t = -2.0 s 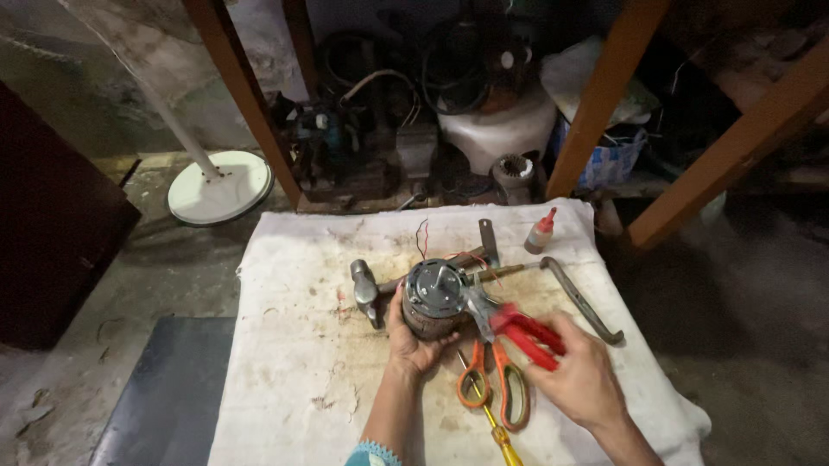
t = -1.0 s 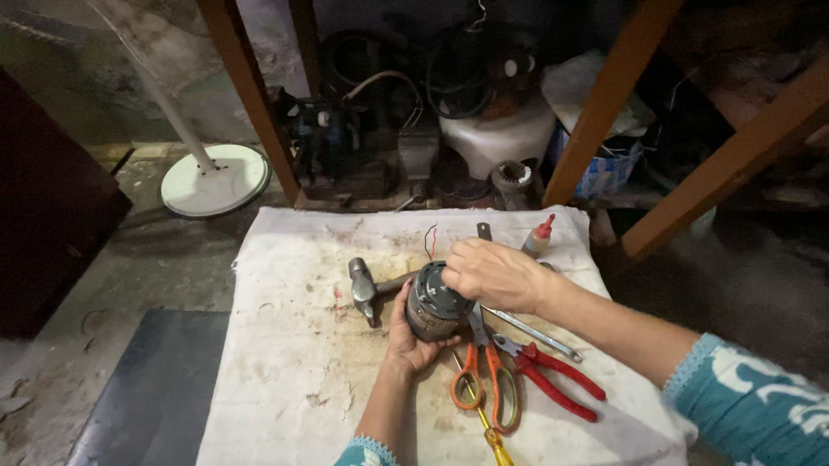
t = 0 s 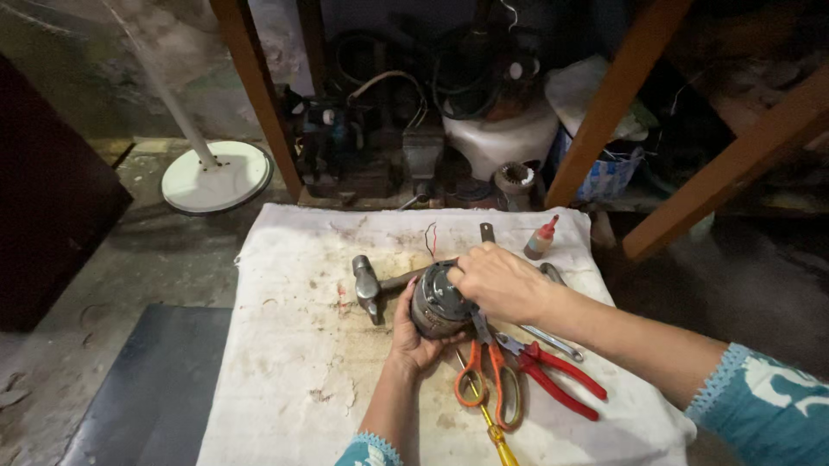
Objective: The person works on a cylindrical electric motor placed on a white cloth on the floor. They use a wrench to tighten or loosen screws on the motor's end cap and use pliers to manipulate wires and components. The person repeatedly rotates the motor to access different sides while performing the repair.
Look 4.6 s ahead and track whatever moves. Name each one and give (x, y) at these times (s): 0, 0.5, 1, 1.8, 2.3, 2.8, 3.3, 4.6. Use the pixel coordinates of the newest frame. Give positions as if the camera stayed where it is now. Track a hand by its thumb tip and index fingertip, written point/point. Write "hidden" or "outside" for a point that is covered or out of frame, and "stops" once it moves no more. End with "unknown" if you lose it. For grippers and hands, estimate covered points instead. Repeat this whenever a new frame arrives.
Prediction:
silver ring wrench: (539, 333) (539, 333) (539, 333) (539, 333) (523, 318) (553, 298) (542, 275) (533, 307)
right hand: (472, 289)/(464, 281) (449, 281)/(476, 286) (482, 292)/(477, 278) (459, 246)/(488, 289) (510, 325)/(520, 313) (546, 304)/(553, 303) (510, 280)/(511, 271) (503, 295)/(508, 297)

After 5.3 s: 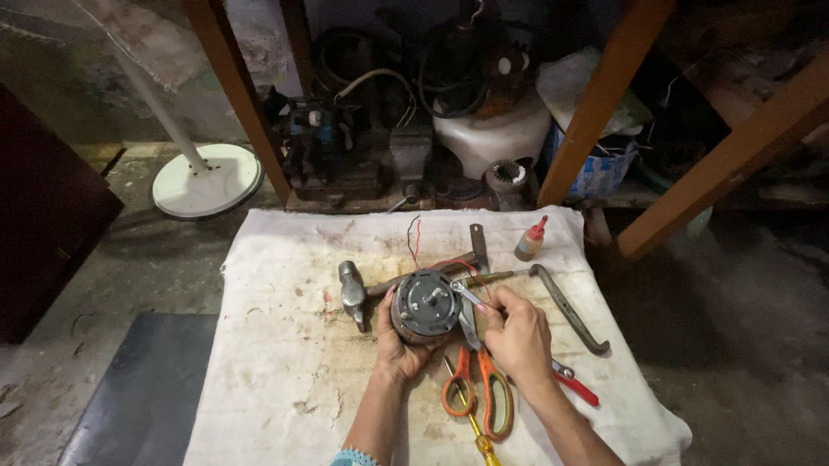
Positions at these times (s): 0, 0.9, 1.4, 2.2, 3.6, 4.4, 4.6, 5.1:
silver ring wrench: (513, 329) (480, 309) (478, 297) (463, 347) hidden (546, 346) stops
right hand: (485, 307)/(496, 311) (446, 309)/(456, 302) (446, 303)/(459, 297) (435, 326)/(459, 337) (453, 305)/(439, 289) (463, 306)/(463, 294) (464, 308)/(460, 298) (438, 290)/(460, 294)

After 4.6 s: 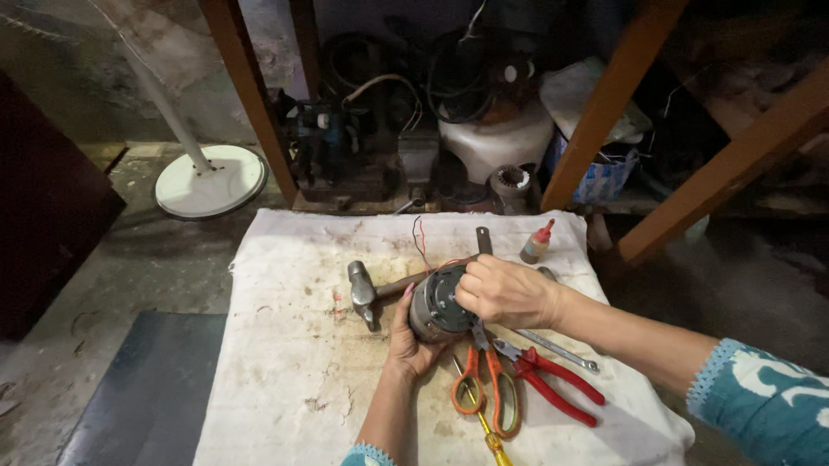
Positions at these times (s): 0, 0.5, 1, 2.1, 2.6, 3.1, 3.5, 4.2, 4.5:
left hand: (406, 288)/(438, 282) (406, 290)/(431, 280) (407, 289)/(435, 280) (447, 310)/(428, 276) (466, 338)/(423, 257) (463, 357)/(438, 273) (455, 328)/(425, 280) (449, 321)/(420, 278) (451, 322)/(420, 277)
right hand: (476, 303)/(473, 294) (450, 286)/(470, 291) (478, 307)/(474, 292) (491, 316)/(503, 322) (501, 307)/(499, 303) (485, 316)/(490, 326) (496, 324)/(495, 323) (500, 327)/(497, 313) (501, 315)/(499, 304)

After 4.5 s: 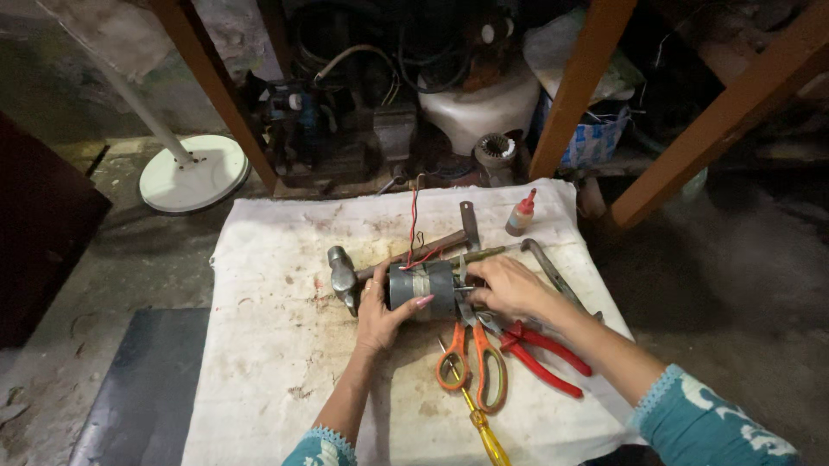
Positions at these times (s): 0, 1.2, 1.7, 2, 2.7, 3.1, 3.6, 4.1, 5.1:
red-handled pliers: (526, 346) (526, 346) (526, 346) (526, 346) (490, 316) (487, 311) (493, 306) (487, 316) (490, 310)
left hand: (425, 302)/(391, 259) (425, 304)/(391, 259) (426, 304)/(392, 258) (425, 304)/(391, 259) (435, 314)/(392, 263) (434, 314)/(395, 262) (433, 313)/(393, 262) (432, 317)/(393, 263) (433, 322)/(388, 270)
right hand: (477, 290)/(475, 279) (465, 292)/(478, 301) (492, 299)/(486, 293) (475, 295)/(483, 284) (491, 348)/(509, 305) (488, 349)/(507, 307) (492, 340)/(508, 305) (493, 342)/(507, 308) (517, 312)/(487, 312)

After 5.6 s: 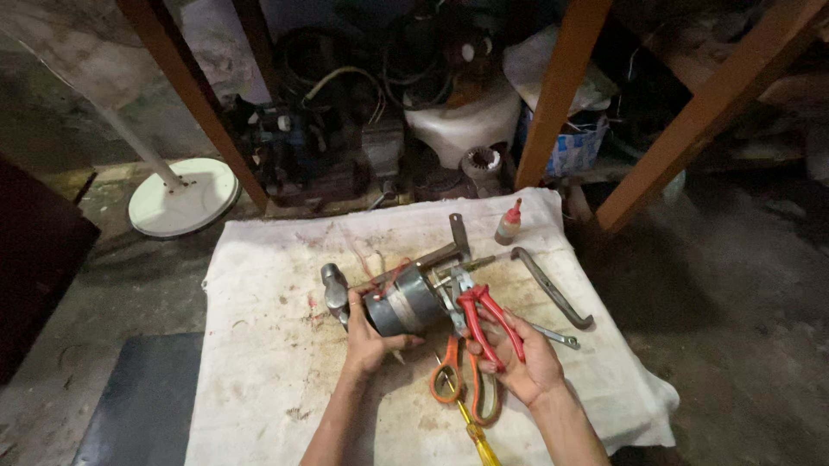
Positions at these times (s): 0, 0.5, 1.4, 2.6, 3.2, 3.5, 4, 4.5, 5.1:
gray cylindrical electric motor: (403, 302) (402, 300) (412, 301) (418, 309) stops
red-handled pliers: (483, 312) (484, 312) (484, 305) hidden (521, 310) stops
left hand: (414, 341)/(369, 282) (417, 338)/(373, 283) (414, 341)/(391, 280) (410, 349)/(397, 281) stops
right hand: (505, 310)/(473, 307) (509, 312)/(476, 310) (487, 329)/(499, 292) (485, 309)/(488, 287) (468, 303)/(472, 305) (458, 299)/(465, 305) (464, 304)/(466, 308) (459, 294)/(472, 308) (457, 297)/(467, 308)

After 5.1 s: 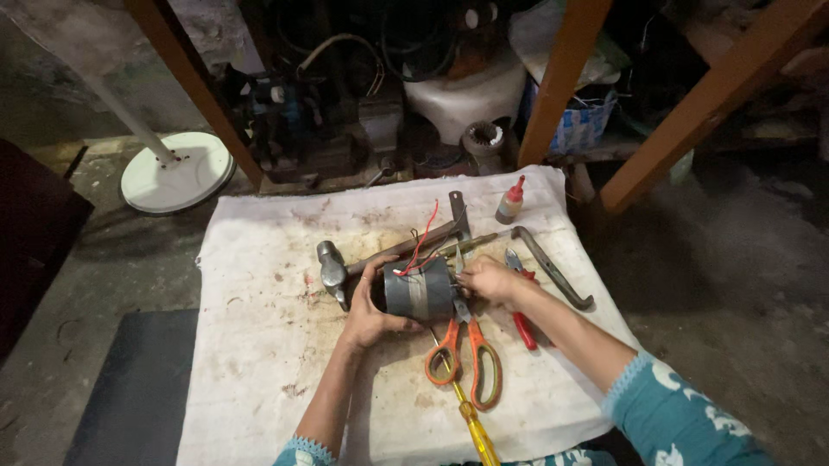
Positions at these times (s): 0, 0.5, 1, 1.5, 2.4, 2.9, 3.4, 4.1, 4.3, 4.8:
gray cylindrical electric motor: (417, 289) (417, 288) (415, 285) (409, 290) (400, 284) (407, 290) (409, 288) (410, 289) (410, 289) (393, 285)
left hand: (416, 330)/(399, 258) (425, 327)/(396, 253) (424, 296)/(391, 256) (399, 295)/(379, 244) (374, 285)/(382, 265) (387, 301)/(390, 271) (379, 287)/(390, 273) (381, 294)/(395, 276) (382, 294)/(395, 274) (350, 275)/(380, 260)
right hand: (457, 278)/(467, 289) (467, 288)/(473, 292) (479, 290)/(475, 286) (458, 296)/(470, 288) (461, 287)/(461, 281) (464, 286)/(455, 274) (463, 292)/(452, 274) (448, 278)/(459, 284) (450, 276)/(462, 285) (479, 291)/(468, 297)

